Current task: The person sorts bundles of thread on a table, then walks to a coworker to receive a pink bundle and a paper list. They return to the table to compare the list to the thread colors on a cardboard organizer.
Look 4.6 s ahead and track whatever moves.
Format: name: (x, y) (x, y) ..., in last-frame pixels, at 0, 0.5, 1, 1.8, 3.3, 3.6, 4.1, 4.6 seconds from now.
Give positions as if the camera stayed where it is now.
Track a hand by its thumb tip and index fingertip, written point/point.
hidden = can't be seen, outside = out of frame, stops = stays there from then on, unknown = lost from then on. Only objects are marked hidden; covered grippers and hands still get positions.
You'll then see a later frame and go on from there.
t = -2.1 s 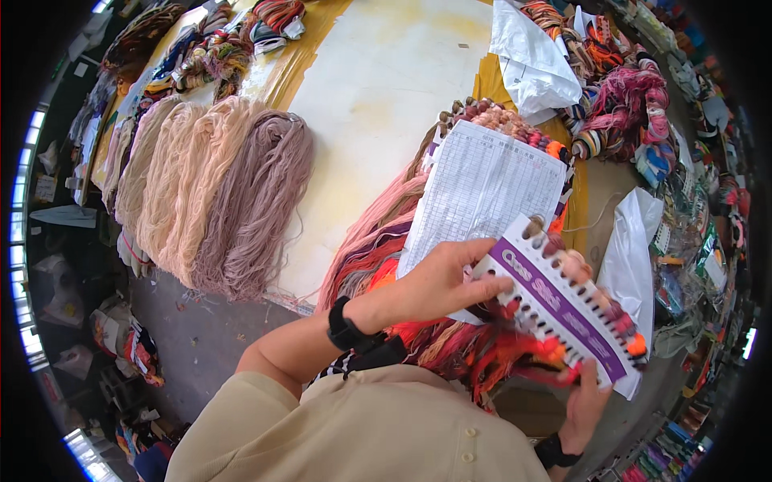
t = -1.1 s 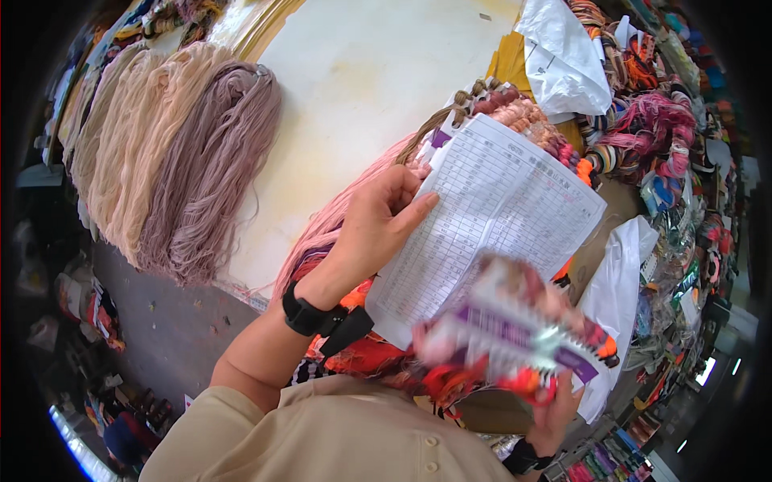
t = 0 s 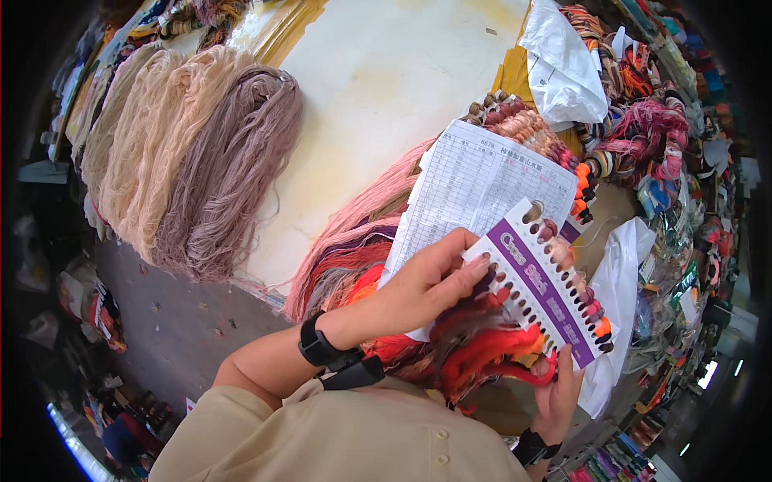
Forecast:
left hand: (483, 271)/(481, 265) (226, 416)/(311, 339) (465, 281)/(462, 242) (482, 256)/(492, 257) (483, 266)/(490, 244) (474, 258)/(481, 259) (484, 274)/(489, 257) (496, 265)/(498, 246)

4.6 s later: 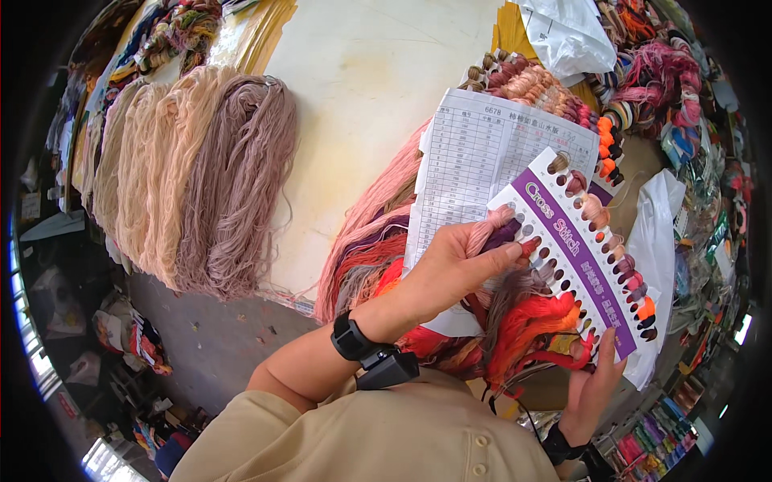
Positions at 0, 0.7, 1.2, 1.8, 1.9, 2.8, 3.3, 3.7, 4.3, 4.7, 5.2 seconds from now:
left hand: (521, 248)/(521, 224) (509, 245)/(523, 245) (505, 253)/(514, 263) (511, 265)/(513, 248) (513, 266)/(514, 266) (517, 284)/(524, 277) (512, 280)/(520, 286) (518, 280)/(523, 290) (533, 293)/(538, 284) stops
right hand: (611, 332)/(613, 313) (602, 340)/(606, 324) (602, 338)/(605, 322) (604, 332)/(605, 317) (605, 331)/(604, 317) (603, 332)/(600, 319) (601, 340)/(601, 324) (596, 355)/(589, 334) (591, 337)/(594, 318) (598, 331)/(593, 321) (601, 324)/(593, 320)

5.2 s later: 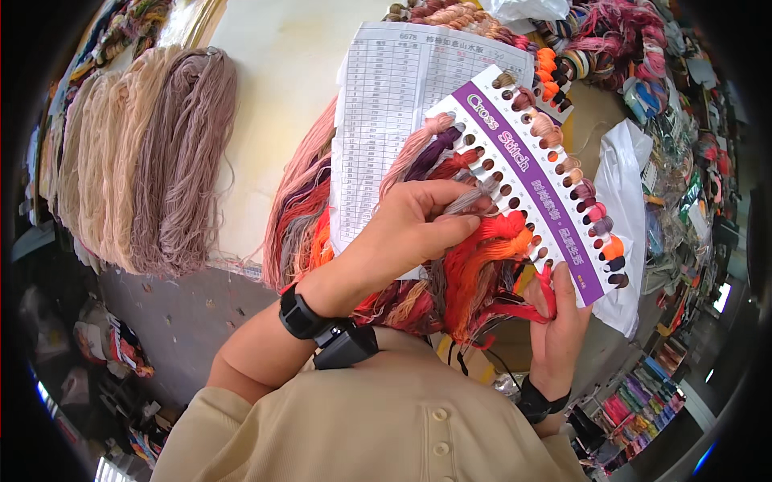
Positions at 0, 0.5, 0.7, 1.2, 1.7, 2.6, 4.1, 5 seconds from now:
left hand: (481, 219)/(489, 211) (473, 209)/(477, 209) (466, 207)/(477, 208) (462, 213)/(484, 207) (476, 240)/(486, 217) (479, 216)/(492, 217) (485, 243)/(490, 230) (496, 247)/(506, 233)
right hand: (567, 261)/(557, 258) (568, 263)/(558, 255) (569, 263)/(561, 257) (568, 263)/(557, 256) (568, 261)/(557, 254) (565, 262)/(555, 255) (546, 271)/(542, 258) (554, 267)/(545, 254)

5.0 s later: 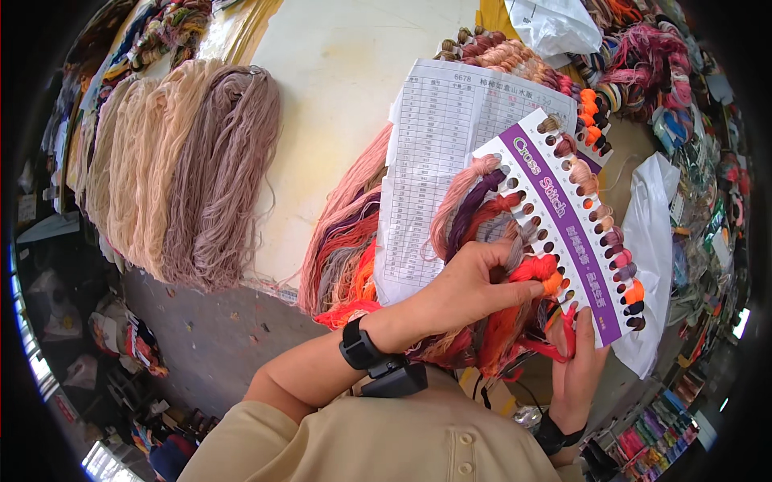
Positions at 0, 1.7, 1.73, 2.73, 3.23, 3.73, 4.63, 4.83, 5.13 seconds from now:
left hand: (536, 291)/(545, 278) (533, 270)/(538, 276) (536, 272)/(539, 274) (543, 286)/(549, 279) (544, 286)/(552, 276) (548, 311)/(550, 299) (539, 310)/(543, 301) (546, 309)/(549, 308) (557, 319)/(560, 312)
right hand: (586, 310)/(579, 297) (593, 305)/(582, 303) (594, 306)/(582, 304) (593, 299)/(576, 301) (604, 312)/(595, 289) (600, 310)/(592, 286) (598, 302)/(588, 276) (600, 306)/(594, 283) (606, 303)/(597, 278)

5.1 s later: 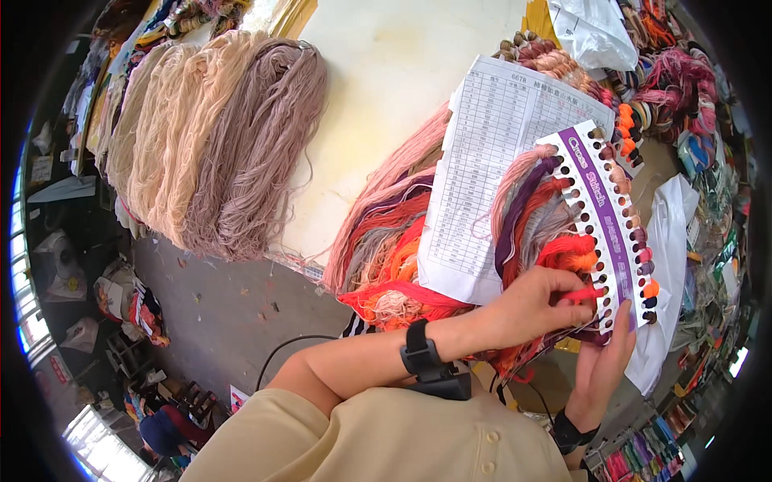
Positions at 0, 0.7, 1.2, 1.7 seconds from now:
left hand: (587, 313)/(588, 308) (584, 301)/(585, 304) (582, 307)/(585, 303) (579, 296)/(585, 287)

